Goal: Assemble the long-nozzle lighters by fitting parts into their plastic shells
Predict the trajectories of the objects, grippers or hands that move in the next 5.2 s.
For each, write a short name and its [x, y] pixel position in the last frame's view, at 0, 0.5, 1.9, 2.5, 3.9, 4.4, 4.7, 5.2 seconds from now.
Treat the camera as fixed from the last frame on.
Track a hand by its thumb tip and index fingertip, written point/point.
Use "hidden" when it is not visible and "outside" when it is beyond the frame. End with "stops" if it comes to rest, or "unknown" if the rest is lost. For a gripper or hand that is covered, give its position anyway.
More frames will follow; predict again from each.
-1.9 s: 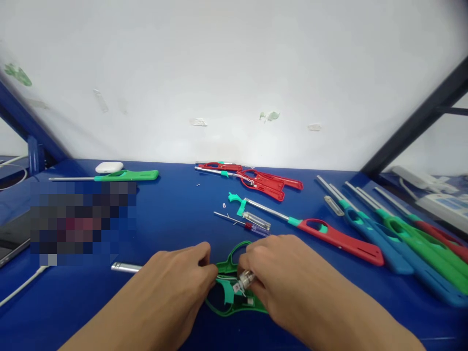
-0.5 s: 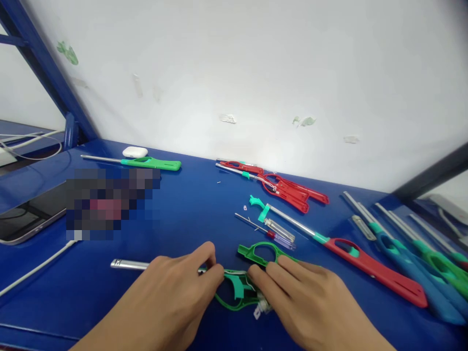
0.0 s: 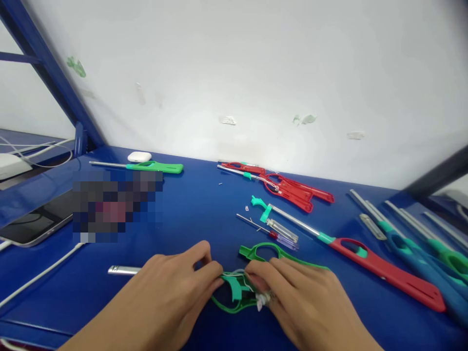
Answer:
green long-nozzle lighter body: [235, 292] [238, 299] [241, 301] stops
clear fuel tank: [264, 299] [264, 304] [256, 284] [254, 285] [251, 288] [250, 288] [259, 287] [266, 291]
left hand: [199, 276]/[213, 289] [231, 272]/[244, 284] [245, 284]/[245, 276] [231, 278]/[244, 286] [231, 281]/[237, 297] [230, 280]/[239, 296] [238, 281]/[243, 291] [252, 307]/[250, 290]
right hand: [260, 273]/[250, 280] [262, 277]/[247, 275] [265, 289]/[255, 281] [269, 288]/[253, 281] [267, 286]/[252, 285] [267, 285]/[251, 283] [267, 289]/[254, 279] [278, 288]/[259, 284]

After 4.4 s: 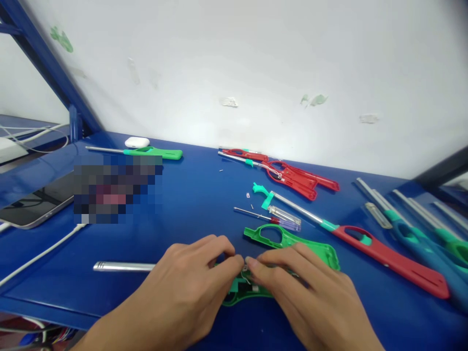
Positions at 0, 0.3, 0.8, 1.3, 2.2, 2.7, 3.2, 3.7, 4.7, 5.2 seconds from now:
green long-nozzle lighter body: [240, 288] [240, 287] [242, 286] [242, 285] [241, 285] [240, 285] [241, 285] [240, 276] [249, 283] [251, 283]
clear fuel tank: [249, 272] [257, 271] [264, 275] [269, 279] [278, 274] [278, 273] [278, 274] [275, 276] [263, 281] [272, 282]
left hand: [229, 264]/[238, 279] [237, 265]/[242, 275] [251, 290]/[248, 274] [251, 288]/[250, 275] [252, 287]/[254, 277] [253, 288]/[253, 273] [252, 288]/[254, 275] [245, 287]/[253, 290] [248, 287]/[245, 299] [248, 287]/[250, 294]
right hand: [266, 270]/[250, 267] [266, 273]/[254, 263] [278, 272]/[259, 268] [289, 278]/[264, 277] [285, 275]/[255, 277] [288, 275]/[255, 275] [293, 287]/[247, 271] [287, 286]/[248, 273] [298, 294]/[268, 280] [318, 292]/[291, 280]

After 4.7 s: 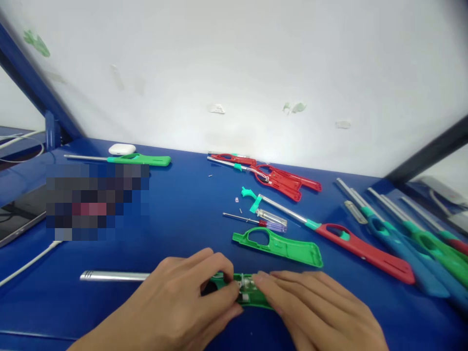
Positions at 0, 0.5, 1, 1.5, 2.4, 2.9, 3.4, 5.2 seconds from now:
green long-nozzle lighter body: [238, 289] [238, 288] [237, 288] [228, 291] [210, 297] [217, 298] [218, 296] [222, 287]
green shell cover half: [279, 246] [279, 246] [279, 246] [277, 245] [261, 271] [248, 291] [245, 290] [242, 285]
clear fuel tank: [252, 285] [261, 285] [262, 284] [263, 284] [263, 284] hidden hidden hidden
left hand: [236, 293]/[234, 305] [236, 292]/[239, 299] [239, 297]/[238, 298] [183, 267]/[205, 250] [173, 278]/[193, 244] [175, 284]/[189, 270] [176, 282]/[190, 272] [184, 279]/[196, 268]
right hand: [284, 294]/[256, 283] [302, 291]/[276, 282] [304, 283]/[279, 275] [303, 265]/[288, 247] unknown

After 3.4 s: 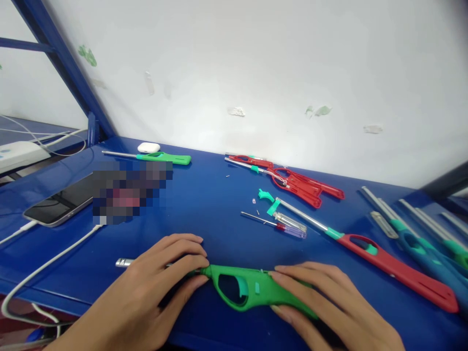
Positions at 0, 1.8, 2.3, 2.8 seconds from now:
green long-nozzle lighter body: [238, 291] [242, 282] [259, 279] [262, 283]
green shell cover half: [263, 289] [262, 283] [279, 281] [274, 280]
left hand: [198, 272]/[212, 265] [208, 270]/[217, 261] [220, 258]/[233, 263] [246, 284]/[252, 261]

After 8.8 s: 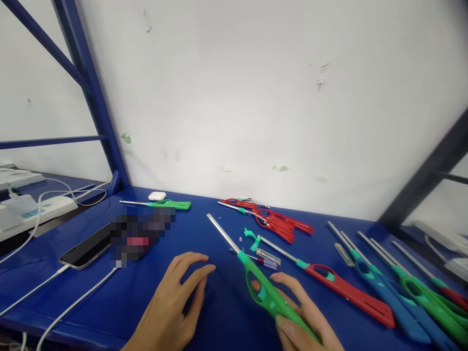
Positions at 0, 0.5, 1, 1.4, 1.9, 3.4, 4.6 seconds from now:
green long-nozzle lighter body: hidden [249, 304] [253, 309] [246, 306] [241, 312] [346, 257] [346, 257]
red shell half: [276, 223] [276, 223] [276, 223] [276, 223] [276, 223] [277, 221] [303, 225]
metal nozzle tube with white wires: [236, 208] [236, 208] [236, 208] [236, 208] [236, 208] [236, 208] [252, 223]
left hand: [198, 279]/[215, 267] [214, 278]/[237, 277] [225, 297]/[241, 283] [211, 296]/[238, 287] [227, 305]/[238, 310] [216, 284]/[230, 280] [216, 288]/[230, 283]

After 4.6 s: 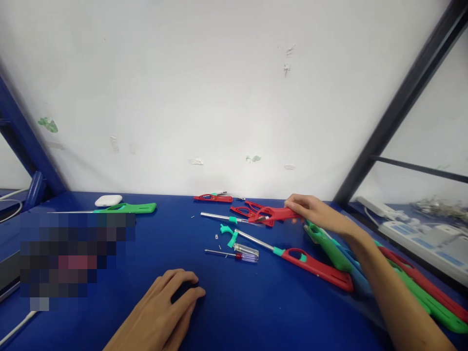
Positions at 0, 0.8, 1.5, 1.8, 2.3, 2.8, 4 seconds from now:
red shell half: [276, 213] [276, 212] [228, 273] [235, 303] [237, 272] [239, 279] [233, 289]
metal nozzle tube with white wires: [225, 218] [221, 229] [200, 261] [196, 281] [178, 266] [185, 272] [201, 287]
left hand: [187, 302]/[204, 291] [191, 298]/[203, 281] [183, 279]/[200, 261] [187, 288]/[207, 263] [171, 271]/[182, 260] [173, 276]/[187, 269] [162, 310]/[212, 280]
right hand: [281, 208]/[281, 209] [282, 202]/[286, 212] [248, 226]/[256, 247] [244, 247]/[250, 267] [258, 251]/[262, 259] [253, 283]/[251, 275] [225, 301]/[218, 277]

